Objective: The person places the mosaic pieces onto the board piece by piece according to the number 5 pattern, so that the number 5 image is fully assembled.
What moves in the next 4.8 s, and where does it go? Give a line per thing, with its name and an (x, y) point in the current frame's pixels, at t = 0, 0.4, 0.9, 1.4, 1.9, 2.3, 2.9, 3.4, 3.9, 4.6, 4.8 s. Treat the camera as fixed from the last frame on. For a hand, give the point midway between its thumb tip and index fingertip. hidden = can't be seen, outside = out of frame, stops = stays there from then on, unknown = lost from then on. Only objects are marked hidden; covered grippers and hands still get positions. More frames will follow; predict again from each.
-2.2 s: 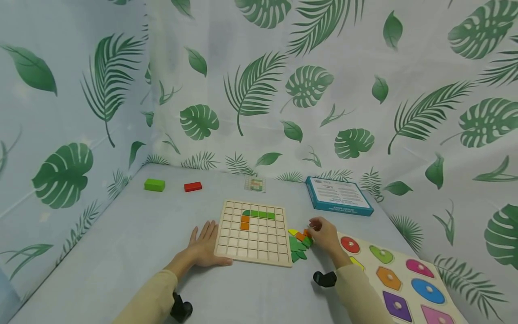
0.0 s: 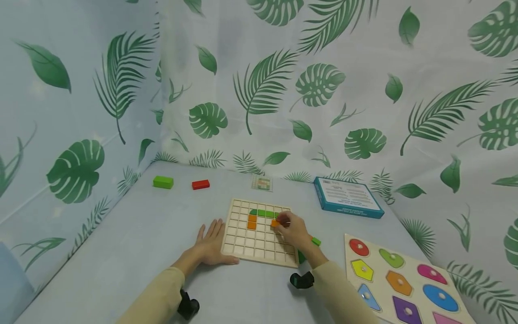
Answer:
orange square tile: (275, 224) (265, 225) (261, 226) stops
orange square tile: (308, 237) (308, 237) (308, 237) (308, 237) (308, 237) (308, 237) (307, 236) (307, 235) (307, 234) (301, 229) (295, 226)
right hand: (285, 221) (274, 221) (271, 223) (270, 223) (283, 219) (296, 219) (309, 224) (315, 229) (315, 231) (309, 224) (303, 223)

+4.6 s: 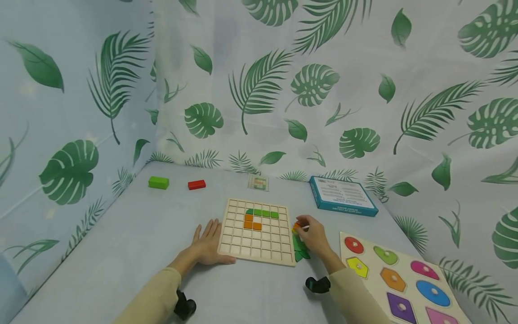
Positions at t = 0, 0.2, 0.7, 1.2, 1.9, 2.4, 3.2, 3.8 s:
orange square tile: (297, 228) (291, 225) (280, 226) (269, 226) stops
right hand: (304, 223) (299, 221) (287, 221) (276, 221) (272, 222) (275, 222) (300, 222) (304, 225)

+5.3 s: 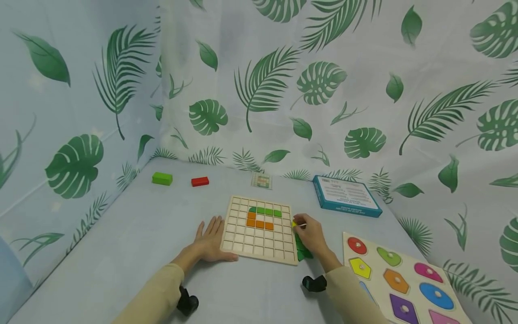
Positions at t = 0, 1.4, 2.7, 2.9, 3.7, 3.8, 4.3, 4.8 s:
yellow quarter-circle tile: (295, 224) (278, 227) stops
green square tile: hidden hidden (300, 237) (300, 237) (299, 234) (299, 234) (297, 232) (290, 232)
right hand: (302, 221) (285, 223) (309, 224) (310, 227) (307, 231) (307, 231) (306, 227) (298, 227)

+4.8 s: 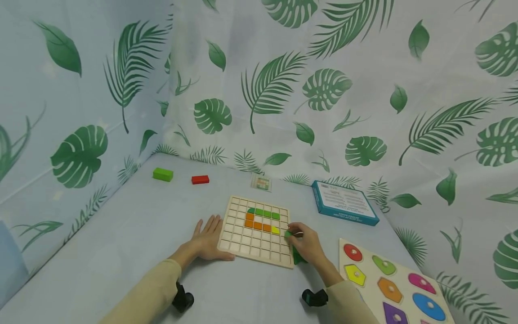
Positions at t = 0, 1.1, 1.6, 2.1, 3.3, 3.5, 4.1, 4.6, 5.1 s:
green square tile: (288, 235) (275, 236) stops
green square tile: (312, 248) (312, 248) hidden hidden (315, 249) (314, 247) (306, 240) (292, 240) (279, 242)
right hand: (296, 230) (283, 233) (290, 231) (306, 232) (324, 245) (324, 243) (316, 236) (302, 236) (289, 239)

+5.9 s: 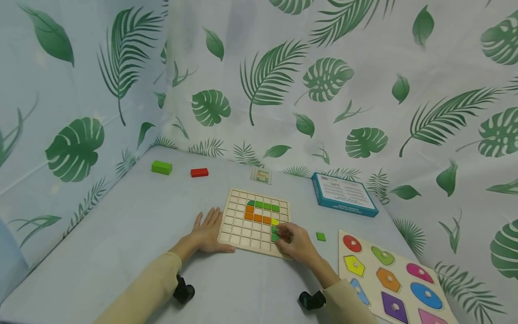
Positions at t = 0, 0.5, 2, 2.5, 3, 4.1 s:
green quarter-circle tile: hidden hidden (303, 249) (305, 249) (303, 246) (276, 245)
right hand: (285, 232) (302, 224) (310, 245) (311, 247) (310, 242) (283, 243)

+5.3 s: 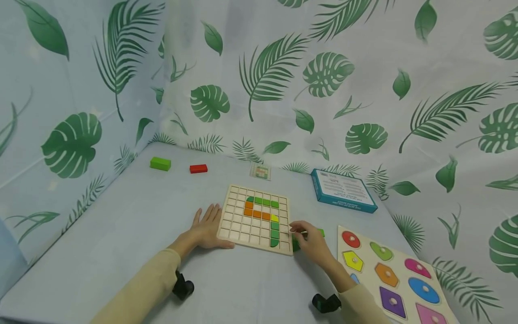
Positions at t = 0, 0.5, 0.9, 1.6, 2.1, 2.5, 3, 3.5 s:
green square tile: (303, 236) (303, 236) (304, 235) (304, 233) (283, 234) (274, 235) (265, 240) (265, 240)
right hand: (301, 229) (313, 232) (314, 232) (314, 229) (294, 230) (285, 232) (276, 236) (275, 235)

